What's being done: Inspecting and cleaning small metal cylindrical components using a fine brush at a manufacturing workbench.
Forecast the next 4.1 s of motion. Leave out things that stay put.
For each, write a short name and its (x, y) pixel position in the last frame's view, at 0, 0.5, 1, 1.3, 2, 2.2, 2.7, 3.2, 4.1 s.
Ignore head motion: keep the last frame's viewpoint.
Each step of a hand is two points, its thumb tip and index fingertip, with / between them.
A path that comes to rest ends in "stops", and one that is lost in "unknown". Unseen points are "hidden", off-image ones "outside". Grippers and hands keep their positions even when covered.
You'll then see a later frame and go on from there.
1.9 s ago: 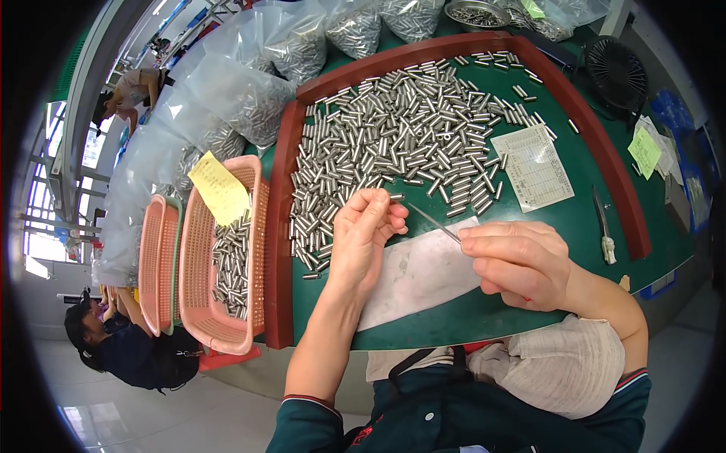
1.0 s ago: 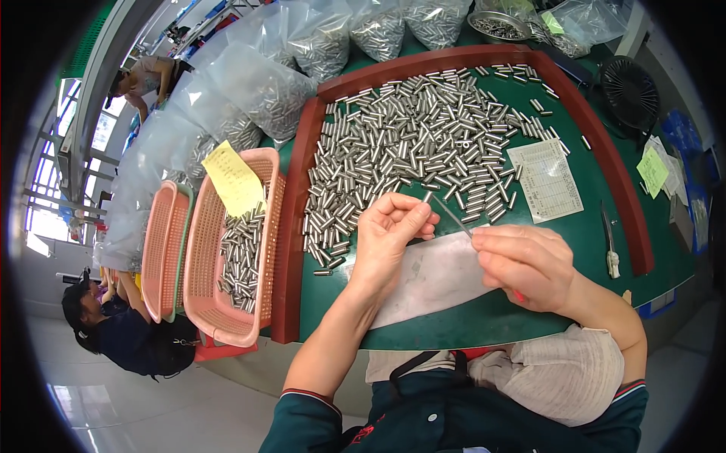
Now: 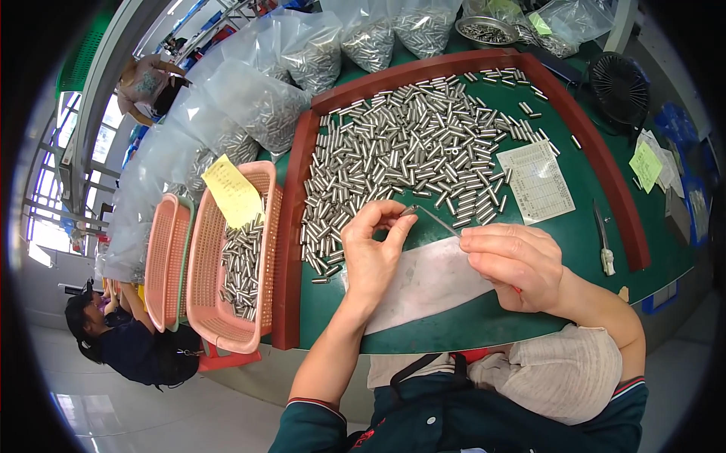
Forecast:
small hollow metal cylinder: (407, 212) (411, 215) (389, 244) (392, 244) (394, 246) (391, 246) (392, 245) (393, 244) hidden
left hand: (407, 219)/(401, 211) (409, 222)/(402, 216) (390, 251)/(383, 245) stops
right hand: (478, 262)/(472, 255) (475, 256)/(476, 249) (480, 245)/(474, 242) (489, 225)/(478, 221) (472, 238)/(467, 234) (472, 243)/(468, 241) (478, 228)/(468, 228) (488, 215)/(477, 213) (490, 210)/(479, 209)

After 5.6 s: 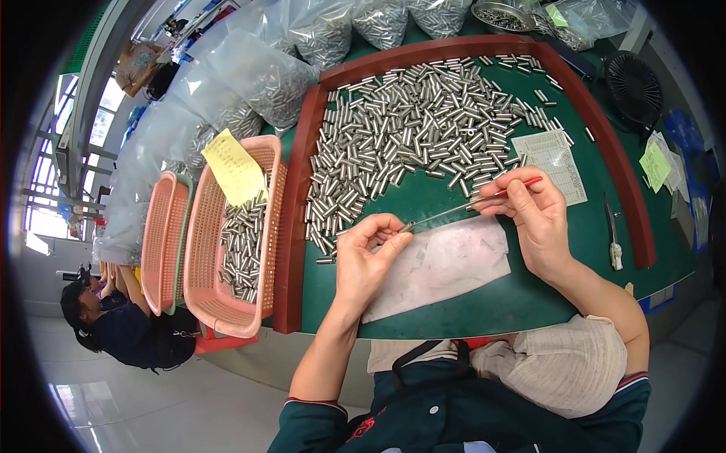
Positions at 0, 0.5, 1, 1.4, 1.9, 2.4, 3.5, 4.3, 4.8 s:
thin metal file with red handle: (476, 202) (480, 196) (479, 205) (477, 199) (475, 195) (483, 223) (480, 243) (477, 230) (458, 254)
small hollow metal cylinder: (407, 229) (407, 228) (406, 227) (406, 227) (406, 227) (381, 255) (378, 207) (398, 219) (398, 216)
right hand: (513, 180)/(500, 181) (515, 184)/(501, 181) (515, 191)/(501, 188) (515, 178)/(500, 178) (511, 172)/(495, 177) (496, 201)/(488, 204) (485, 235)/(488, 235) (481, 242)/(481, 234) (469, 270)/(468, 264)

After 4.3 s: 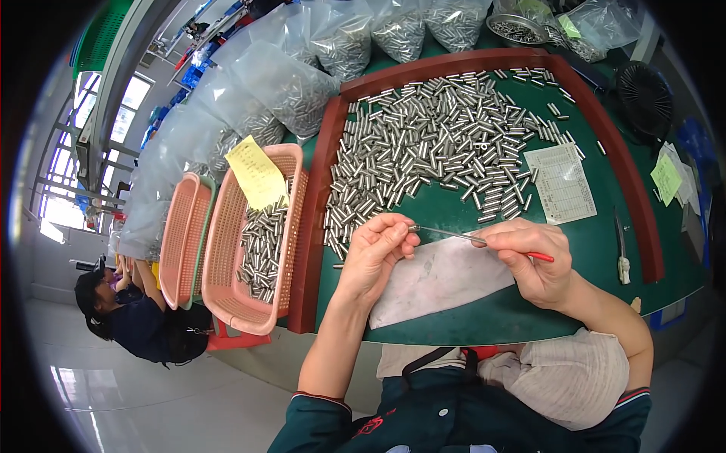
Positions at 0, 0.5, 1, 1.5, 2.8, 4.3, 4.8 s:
thin metal file with red handle: (484, 241) (466, 263) (482, 244) (490, 266) (494, 250) (490, 263) (492, 263)
small hollow metal cylinder: (412, 229) (412, 226) (382, 215) (376, 230) (379, 348) (400, 183) (396, 183)
left hand: (397, 224)/(406, 223) (396, 223)/(404, 223) (366, 212)/(379, 216) (365, 238)/(369, 231) (370, 348)/(379, 349) (399, 186)/(391, 174) (402, 188)/(391, 175)
right hand: (489, 252)/(488, 245) (477, 279)/(475, 273) (483, 261)/(487, 252) (485, 264)/(494, 267) (504, 245)/(498, 244) (486, 264)/(494, 266) (488, 264)/(495, 265)

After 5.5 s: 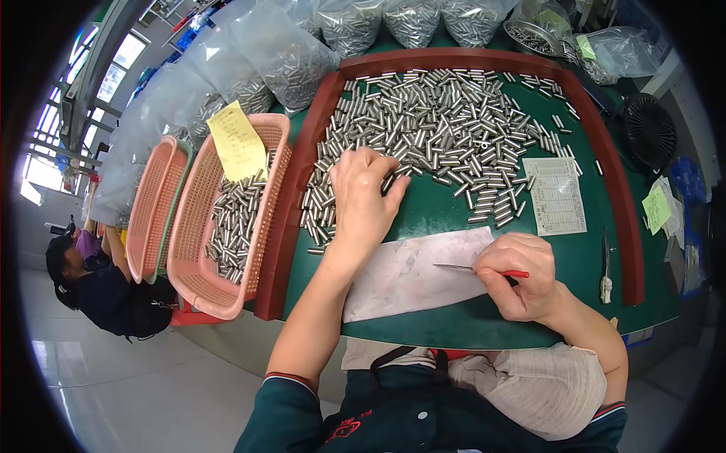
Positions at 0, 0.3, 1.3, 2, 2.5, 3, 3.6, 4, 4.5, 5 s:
thin metal file with red handle: (480, 270) (485, 271) (485, 248) (490, 243) (486, 245) (501, 249) (494, 250) (478, 238) (489, 251) (489, 253)
small hollow metal cylinder: (389, 180) (408, 175) (444, 217) (439, 217) (447, 218) (435, 205) (442, 212) (437, 203) (438, 210) (447, 215)
left hand: (396, 180)/(391, 168) (406, 185)/(402, 177) (438, 221)/(438, 215) (435, 220)/(433, 214) (439, 224)/(440, 217) (425, 206)/(423, 199) (434, 211)/(435, 211) (431, 205)/(431, 205) (428, 206)/(429, 207) (437, 213)/(439, 214)
right hand: (475, 270)/(483, 273) (482, 272)/(490, 273) (469, 268)/(488, 251) (480, 263)/(493, 249) (473, 259)/(488, 251) (485, 270)/(505, 253) (480, 271)/(498, 257) (478, 258)/(484, 244) (474, 281)/(496, 260) (473, 281)/(490, 260)

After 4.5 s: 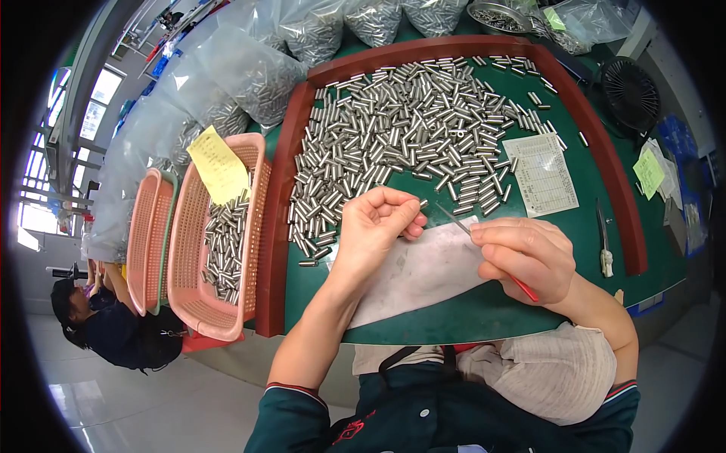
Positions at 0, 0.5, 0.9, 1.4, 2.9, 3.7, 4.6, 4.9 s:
thin metal file with red handle: (476, 240) (476, 242) (454, 245) (446, 247) (477, 232) (485, 223) (484, 227) (482, 230)
small hollow metal cylinder: (422, 205) (432, 209) (427, 203) (390, 177) (412, 207) stops
left hand: (412, 202)/(414, 203) (422, 209)/(425, 209) (419, 204)/(418, 203) (380, 183)/(378, 180) (401, 199)/(412, 203) stops
right hand: (465, 273)/(484, 249) (464, 274)/(478, 250) (466, 281)/(462, 266) (461, 293)/(457, 281) (476, 242)/(479, 242) (490, 233)/(488, 229) (487, 241)/(486, 234) (481, 239)/(488, 237)

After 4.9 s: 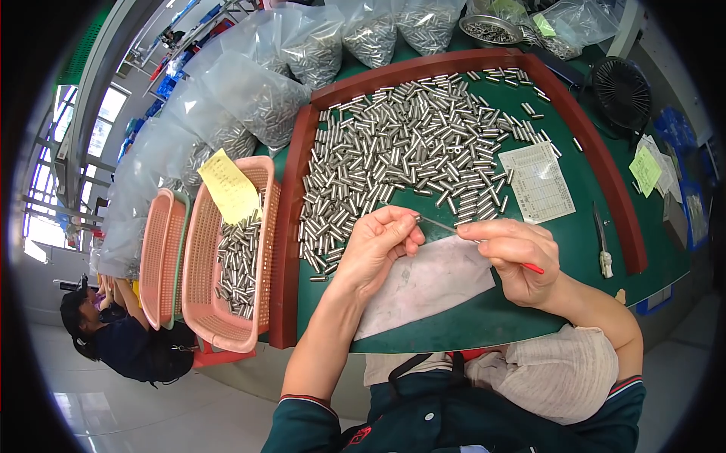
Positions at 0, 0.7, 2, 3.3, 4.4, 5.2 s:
thin metal file with red handle: (476, 241) (461, 248) (483, 252) (487, 243) (485, 250) (483, 253)
small hollow metal cylinder: (416, 219) (416, 218) (361, 388) (386, 360) (374, 302) (395, 193)
left hand: (404, 215)/(412, 219) (404, 213)/(412, 221) (348, 385)/(358, 382) (376, 363)/(381, 358) (379, 306)/(365, 306) (393, 194)/(405, 188)
right hand: (477, 250)/(483, 247) (467, 266)/(471, 260) (476, 251)/(475, 245) (495, 240)/(489, 229) (478, 246)/(479, 246) (470, 252)/(475, 252)

